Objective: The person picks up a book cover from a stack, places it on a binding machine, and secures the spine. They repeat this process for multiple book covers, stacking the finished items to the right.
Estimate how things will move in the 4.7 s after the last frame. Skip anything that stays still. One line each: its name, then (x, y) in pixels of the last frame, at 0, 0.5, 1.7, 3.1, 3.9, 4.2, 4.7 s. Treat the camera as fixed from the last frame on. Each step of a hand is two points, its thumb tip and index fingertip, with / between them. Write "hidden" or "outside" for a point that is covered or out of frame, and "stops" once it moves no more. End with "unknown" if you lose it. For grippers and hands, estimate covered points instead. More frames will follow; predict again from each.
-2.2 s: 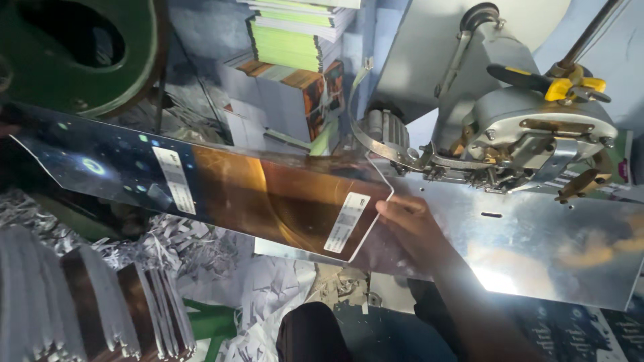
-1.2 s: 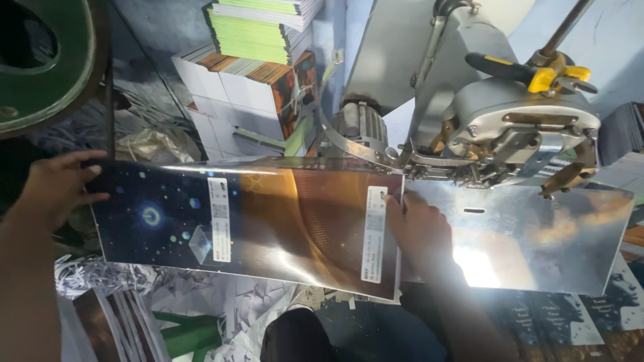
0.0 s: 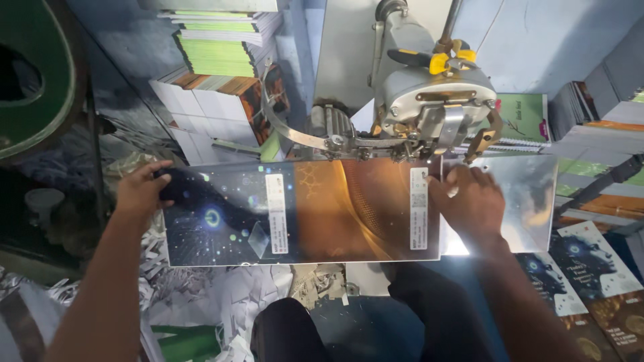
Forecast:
long blue and brown glossy booklet: (299, 213) (312, 212) (349, 211) (398, 211) (439, 210) (450, 210) (453, 212)
left hand: (170, 178)/(171, 164) (181, 174)/(183, 159) (218, 176)/(215, 161) (266, 175)/(264, 160) (303, 187)/(302, 172) (311, 188)/(311, 172) (316, 189)/(315, 173)
right hand: (432, 182)/(451, 186) (442, 186)/(449, 155) (480, 185)/(489, 156) (534, 186)/(543, 156) (448, 175)/(458, 153) (459, 175)/(471, 163) (455, 173)/(470, 165)

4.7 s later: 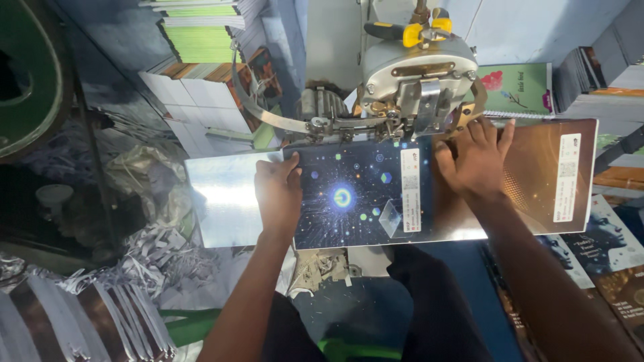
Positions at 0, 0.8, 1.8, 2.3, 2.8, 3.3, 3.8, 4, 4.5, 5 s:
long blue and brown glossy booklet: (436, 188) (483, 185) (518, 179) (527, 178) (532, 177) (534, 178) (561, 174) (594, 179) outside outside
left hand: (297, 172)/(295, 156) (338, 171)/(338, 151) (363, 182)/(364, 155) (372, 183)/(375, 156) (374, 184)/(376, 156) (375, 187)/(378, 158) (379, 192)/(377, 156) (381, 192)/(379, 157) stops
right hand: (439, 148)/(454, 138) (435, 152)/(454, 132) (438, 155)/(439, 128) (449, 154)/(451, 132) (453, 156)/(457, 129) (527, 160)/(498, 119) (549, 149)/(539, 117) (587, 148)/(578, 126) outside outside

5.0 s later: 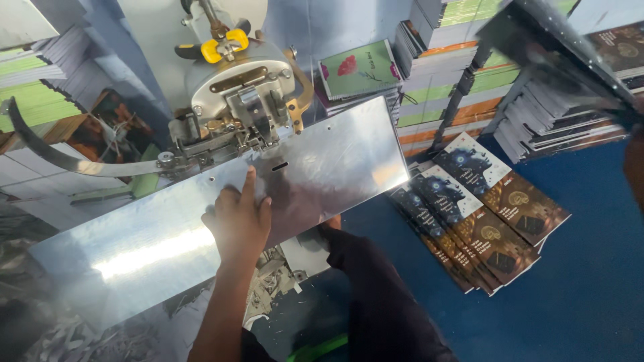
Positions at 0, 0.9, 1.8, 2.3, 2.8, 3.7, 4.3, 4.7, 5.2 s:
long blue and brown glossy booklet: (579, 70) (469, 209) outside stops
left hand: (269, 202)/(249, 170) (269, 203)/(251, 173) (231, 198)/(236, 199) (198, 217)/(200, 213) (173, 240)/(148, 213) outside outside outside outside
right hand: (605, 137)/(601, 127) (483, 206)/(487, 190) (373, 138)/(373, 132) (278, 199)/(271, 186) (198, 217)/(179, 194) (161, 216)/(151, 180) (165, 215)/(153, 182) (162, 216)/(148, 184) (167, 211)/(155, 176)

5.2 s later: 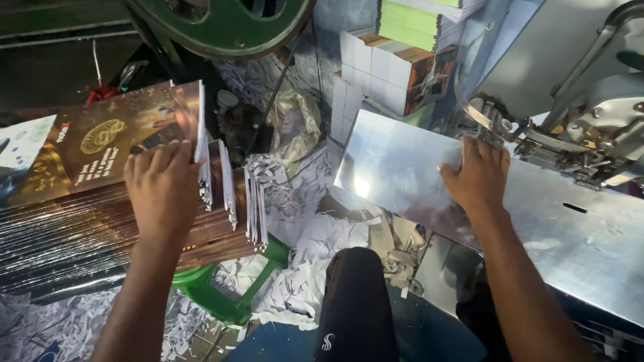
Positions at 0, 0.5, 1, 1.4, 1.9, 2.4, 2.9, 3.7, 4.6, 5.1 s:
long blue and brown glossy booklet: (55, 156) (129, 150) (188, 152) (205, 156) (210, 157) (231, 162) (327, 176) (396, 174) (359, 183) (331, 159)
left hand: (204, 159)/(186, 144) (290, 182)/(286, 160) (356, 198)/(348, 179) (303, 104)/(289, 90) (298, 102)/(288, 97) (325, 109)/(304, 104) (270, 99)/(237, 101) (232, 116)/(235, 131) (211, 75)/(212, 42) (189, 35)/(196, 14)
right hand: (442, 167)/(464, 138) (351, 148)/(340, 154) (350, 158)/(342, 151) (364, 168)/(356, 155) (366, 172)/(372, 142) (377, 193)/(369, 191) (475, 237)/(463, 236) (539, 277)/(528, 275) (561, 272)/(525, 289) (533, 267)/(505, 254)

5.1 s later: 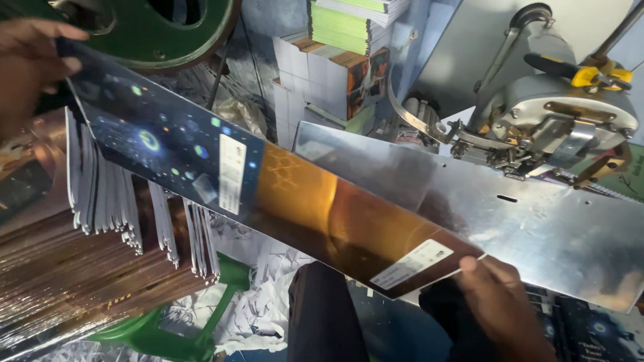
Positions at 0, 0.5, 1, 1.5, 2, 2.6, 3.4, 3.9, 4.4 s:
long blue and brown glossy booklet: (257, 189) (202, 130) (222, 127) (281, 155) (319, 174) (365, 187) (390, 193) stops
left hand: (79, 56)/(86, 32) (62, 2)/outside (110, 31)/(111, 12) (166, 83)/(172, 70) (212, 112)/(220, 96) (257, 121)/(265, 105) (278, 126)/(286, 111) stops
right hand: (471, 262)/(447, 251) (401, 218)/(392, 210) (393, 181)/(390, 193) (415, 168)/(416, 181) (454, 180)/(466, 200) (512, 194)/(520, 219) (538, 205)/(556, 177) stops

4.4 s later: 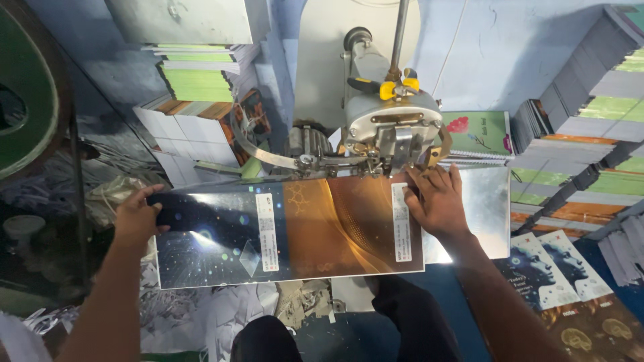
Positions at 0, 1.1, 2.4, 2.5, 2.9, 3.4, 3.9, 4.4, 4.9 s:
long blue and brown glossy booklet: (289, 230) (319, 227) (369, 222) (368, 222) (377, 222) (400, 221) (409, 219) (437, 219) (445, 215)
left hand: (161, 206)/(162, 188) (187, 201)/(187, 182) (239, 200)/(237, 179) (239, 198)/(237, 177) (240, 206)/(242, 193) (262, 210)/(271, 196) (272, 209)/(280, 194) (301, 208)/(309, 192) (307, 208)/(316, 189)
right hand: (407, 196)/(410, 167) (439, 190)/(442, 162) (435, 184)/(443, 160) (436, 184)/(444, 160) (425, 180)/(436, 157) (409, 189)/(419, 162) (410, 187)/(422, 166) (419, 188)/(426, 165) (425, 185)/(434, 164)

